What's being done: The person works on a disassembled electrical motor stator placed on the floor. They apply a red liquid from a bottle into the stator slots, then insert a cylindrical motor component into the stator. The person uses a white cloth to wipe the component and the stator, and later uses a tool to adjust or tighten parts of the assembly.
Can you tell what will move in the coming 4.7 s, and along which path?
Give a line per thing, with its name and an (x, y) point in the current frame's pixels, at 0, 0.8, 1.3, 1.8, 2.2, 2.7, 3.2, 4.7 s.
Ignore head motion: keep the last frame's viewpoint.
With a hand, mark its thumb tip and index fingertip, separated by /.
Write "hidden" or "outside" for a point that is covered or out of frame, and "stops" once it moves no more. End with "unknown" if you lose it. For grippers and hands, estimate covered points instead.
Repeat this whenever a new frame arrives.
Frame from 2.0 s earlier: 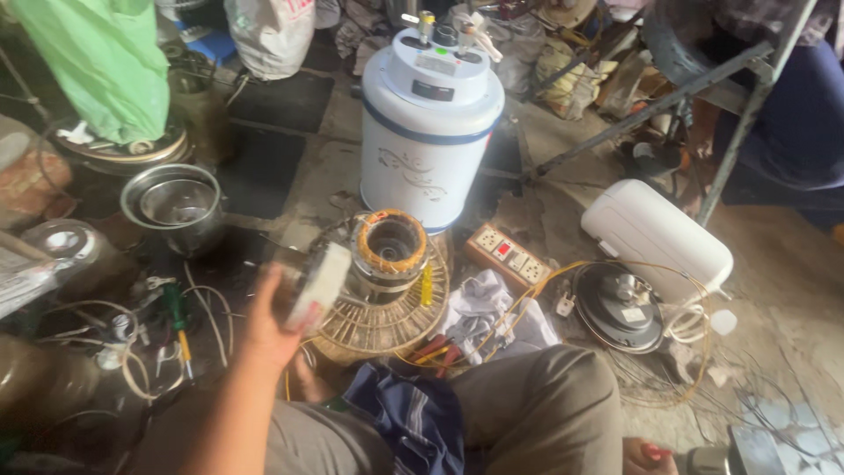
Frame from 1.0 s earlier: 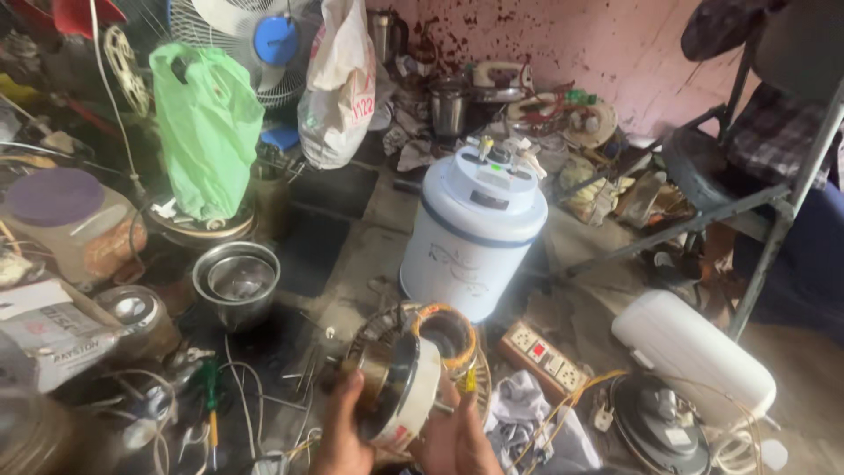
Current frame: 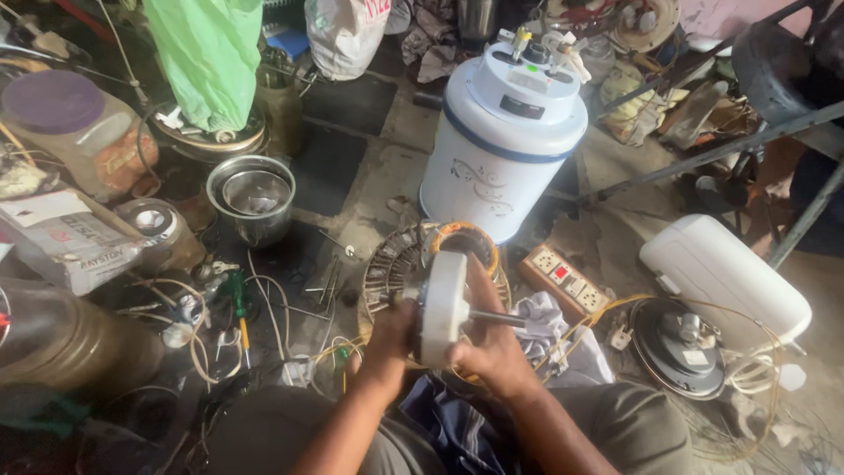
rotor with white end cover: (440, 310) (451, 314) (462, 318) (382, 290) (393, 279) (459, 319) (528, 260) (584, 304)
left hand: (406, 302)/(429, 312) (423, 308)/(433, 314) (445, 322)/(442, 314) (356, 286)/(371, 295) (368, 275)/(385, 283) (460, 338)/(442, 285) (418, 313)/(401, 292) (405, 293)/(397, 283)
right hand: (471, 314)/(463, 267) (498, 293)/(447, 275) (486, 306)/(458, 287) (663, 102)/(581, 104) (486, 264)/(478, 234) (454, 300)/(439, 283) (547, 235)/(537, 215) (585, 278)/(570, 267)

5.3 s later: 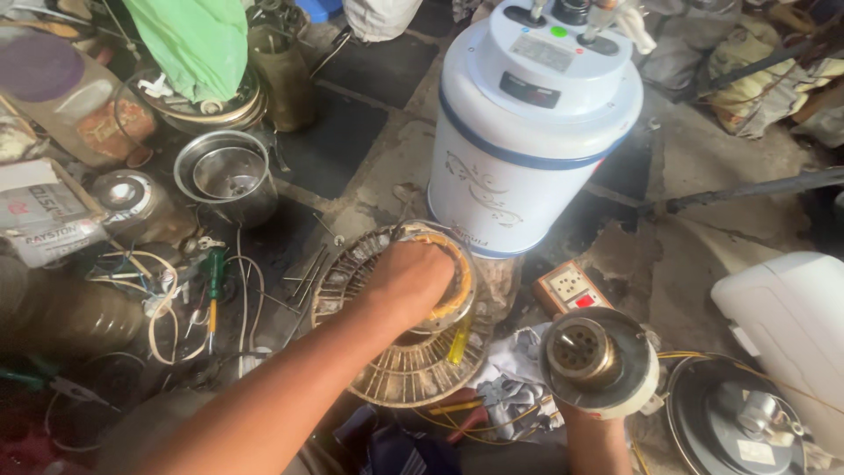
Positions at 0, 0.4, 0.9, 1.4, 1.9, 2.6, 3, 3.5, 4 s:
rotor with white end cover: (597, 362) (596, 363) (595, 361) (581, 381) (548, 401) (535, 400) (540, 403) (534, 405) (548, 409)
small yellowish shaft sleeve: (415, 268) (420, 258) (426, 245) (404, 327) (458, 391) (465, 409) (476, 408) (496, 415) (514, 396)
left hand: (432, 271)/(434, 271) (437, 268)/(438, 266) (411, 263)/(419, 247) (411, 351)/(415, 320) (461, 413)/(470, 379) (454, 426)/(470, 388) (468, 418)/(474, 400) (491, 426)/(493, 395) (484, 420)/(481, 362)
right hand: (597, 349)/(583, 326) (629, 344)/(602, 325) (631, 340)/(602, 321) (614, 357)/(587, 337) (581, 381)/(558, 354) (567, 372)/(541, 349) (575, 385)/(547, 359) (569, 381)/(541, 357) (581, 392)/(549, 364)

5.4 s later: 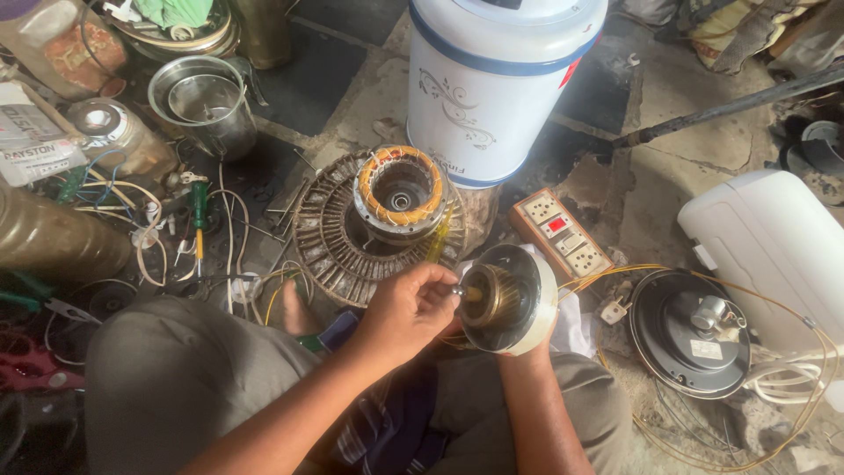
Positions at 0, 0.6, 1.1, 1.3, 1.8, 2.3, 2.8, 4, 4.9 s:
rotor with white end cover: (506, 300) (511, 306) (519, 304) (519, 303) (521, 228) (496, 222) (506, 249) (415, 225) (398, 218)
motor stator in housing with cable: (400, 194) (400, 194) (400, 194) (400, 194) (400, 194) (396, 197) (411, 231) (371, 218) (373, 214)
small yellowish shaft sleeve: (472, 294) (481, 299) (493, 297) (492, 298) (486, 218) (475, 202) (491, 230) hidden hidden
left hand: (457, 303)/(455, 286) (338, 266)/(337, 258) (233, 238)/(236, 234) (250, 236)/(251, 227) (280, 183)/(276, 176) (345, 154)/(362, 174) (363, 172)/(381, 184) (324, 169)/(355, 163) (334, 163)/(365, 162)
right hand: (527, 285)/(521, 261) (520, 304)/(520, 268) (545, 290)/(524, 281) (544, 286)/(524, 276) (534, 204)/(515, 192) (506, 190)/(484, 180) (513, 221)/(494, 210) (442, 208)/(442, 183) (414, 188)/(434, 178)

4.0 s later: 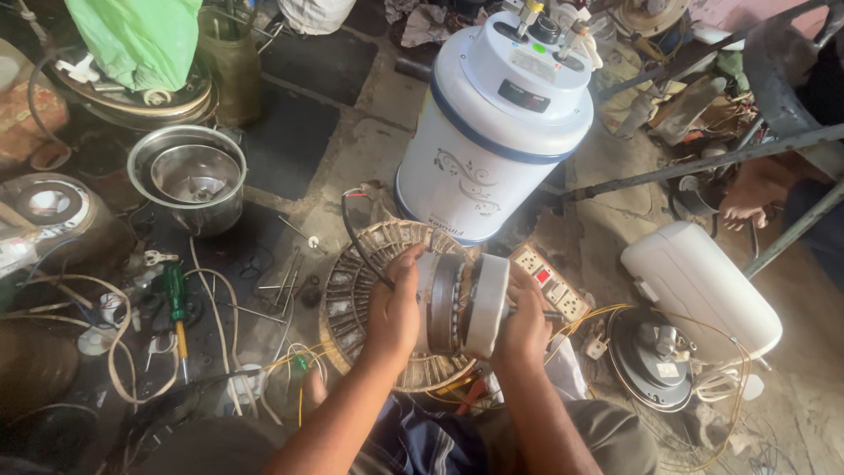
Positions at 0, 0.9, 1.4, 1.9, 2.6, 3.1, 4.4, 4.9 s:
rotor with white end cover: (485, 306) (474, 300) (471, 302) (473, 311) (454, 291) (458, 298) stops
motor stator in housing with cable: (439, 302) (433, 294) (429, 283) (433, 297) (418, 272) (422, 276) (436, 284) (437, 280)
left hand: (408, 262)/(423, 248) (408, 251)/(425, 243) (452, 284)/(408, 257) (405, 262)/(422, 284) (405, 274)/(408, 241) (413, 278)/(403, 272) (443, 286)/(420, 251) (447, 263)/(441, 239)
right hand: (518, 291)/(506, 263) (502, 277)/(499, 259) (490, 279)/(492, 257) (506, 292)/(500, 270) (459, 275)/(454, 254) (516, 325)/(504, 304) (534, 387)/(545, 353) (563, 365)/(574, 334)

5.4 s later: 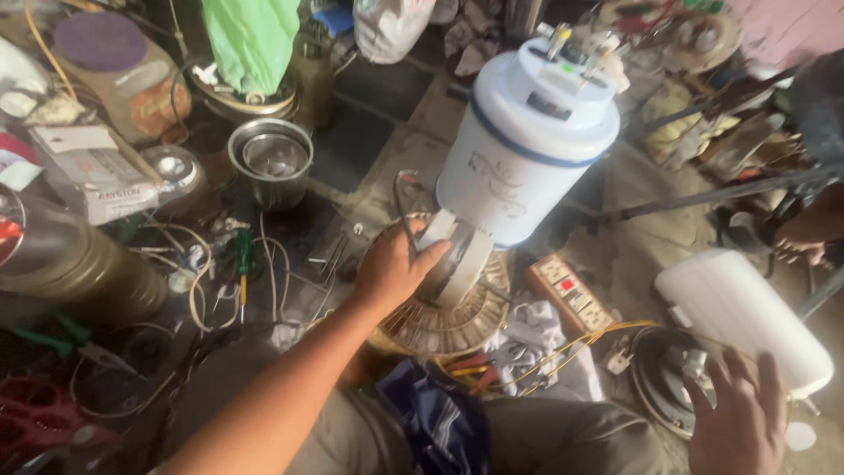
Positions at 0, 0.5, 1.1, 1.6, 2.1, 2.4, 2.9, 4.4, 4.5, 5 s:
long thin metal bolt: (336, 216) (336, 216) (336, 216) (336, 216) (336, 216) (336, 216) hidden (438, 357) stops
left hand: (443, 240)/(430, 227) (416, 216)/(419, 210) (422, 220)/(416, 215) (448, 253)/(428, 232) (300, 231)/(302, 231) (338, 247)/(342, 233) (346, 214)/(349, 208) (446, 369)/(453, 355) (440, 371)/(452, 354) (435, 374)/(448, 357)
right hand: (737, 378)/(756, 348) (446, 269)/(477, 216) (430, 298)/(463, 213) (449, 308)/(474, 223) (499, 298)/(533, 246) (563, 361)/(580, 334) (553, 366)/(559, 344) (468, 357)/(463, 353) (466, 354)/(461, 361) (468, 361)/(462, 358)

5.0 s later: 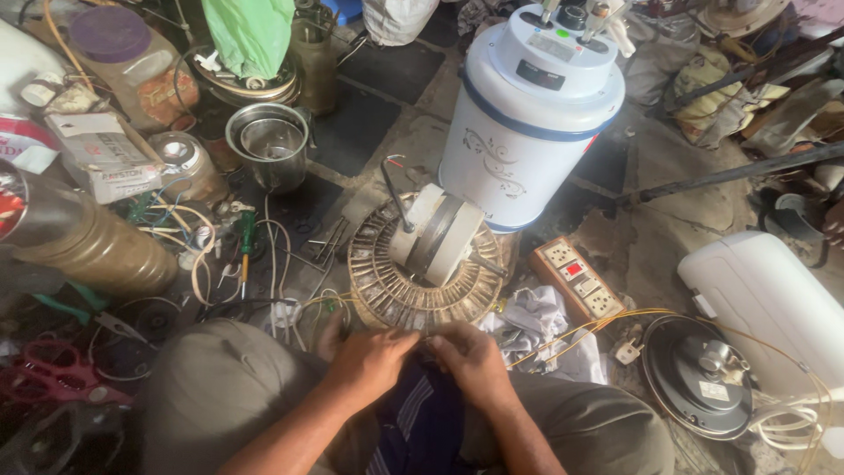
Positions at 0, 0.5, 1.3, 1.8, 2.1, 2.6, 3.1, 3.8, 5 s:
long thin metal bolt: (422, 339) (431, 336) (417, 319) (436, 338) (456, 321) (489, 292) (482, 262) (472, 268) (469, 269)
left hand: (401, 351)/(416, 335) (406, 338)/(414, 325) (421, 324)/(427, 304) (424, 305)/(427, 303) (364, 255)/(371, 253) (421, 234)/(403, 213) (420, 227)/(405, 208) (422, 240)/(400, 213) (420, 235)/(398, 205)
right hand: (436, 339)/(435, 337) (451, 334)/(448, 326) (440, 334)/(430, 352) (459, 337)/(455, 348) (490, 322)/(481, 323) (512, 307)/(509, 296) (500, 272)/(497, 260) (484, 285)/(482, 278) (482, 281)/(480, 271)

